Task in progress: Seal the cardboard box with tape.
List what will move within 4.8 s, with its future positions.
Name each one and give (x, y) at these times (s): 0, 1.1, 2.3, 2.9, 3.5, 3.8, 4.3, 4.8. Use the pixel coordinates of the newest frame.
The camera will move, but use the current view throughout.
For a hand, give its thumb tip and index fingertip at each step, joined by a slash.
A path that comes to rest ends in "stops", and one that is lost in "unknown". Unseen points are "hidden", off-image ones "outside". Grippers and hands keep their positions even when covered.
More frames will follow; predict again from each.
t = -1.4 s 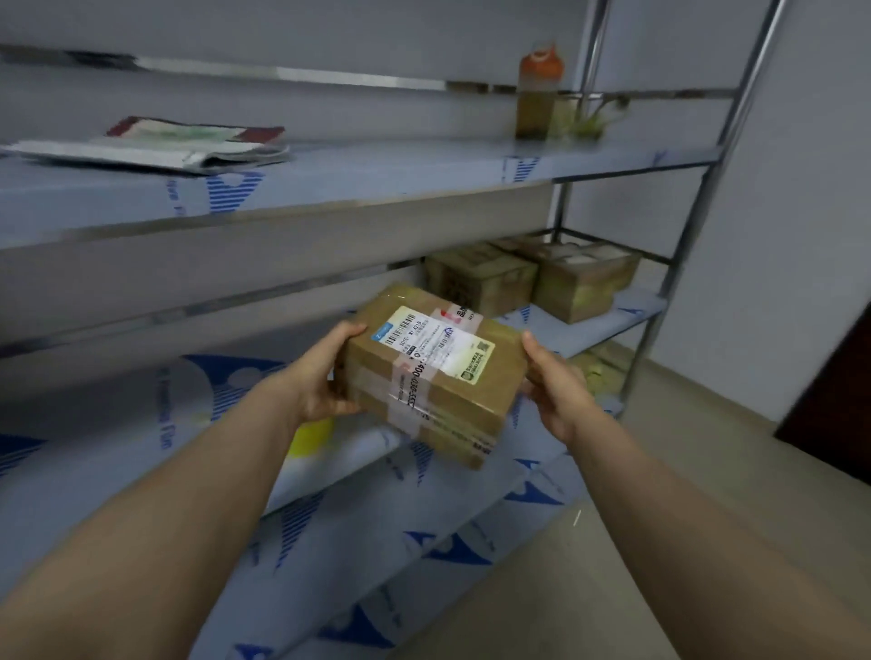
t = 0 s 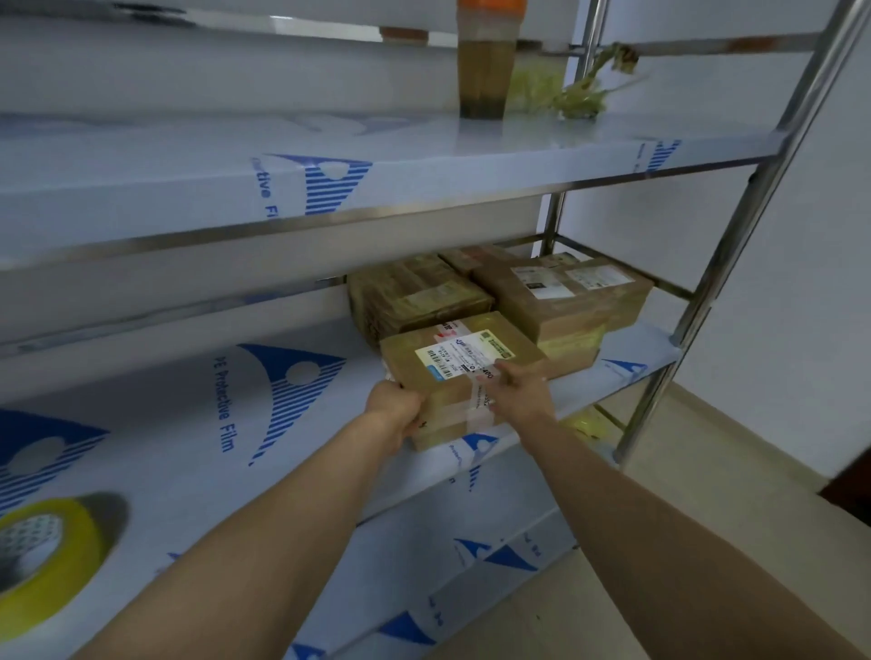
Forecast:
yellow tape roll: (38, 562) (23, 568) (181, 440) (386, 321) (555, 312) (639, 331) (651, 341) (637, 337)
small utility knife: hidden outside (26, 450) (321, 335) (491, 306) (590, 331) (643, 338) (618, 352)
left hand: (425, 395)/(423, 390) outside (12, 483)/(39, 468) (324, 339)/(338, 344) (507, 311)/(512, 309) (582, 329)/(600, 333) (640, 348)/(648, 340) (615, 359)/(622, 362)
right hand: (476, 374)/(495, 358) (19, 619)/outside (118, 453)/(158, 445) (375, 297)/(378, 303) (559, 283)/(560, 287) (649, 311)/(650, 328) (661, 348)/(645, 327) (653, 351)/(638, 323)

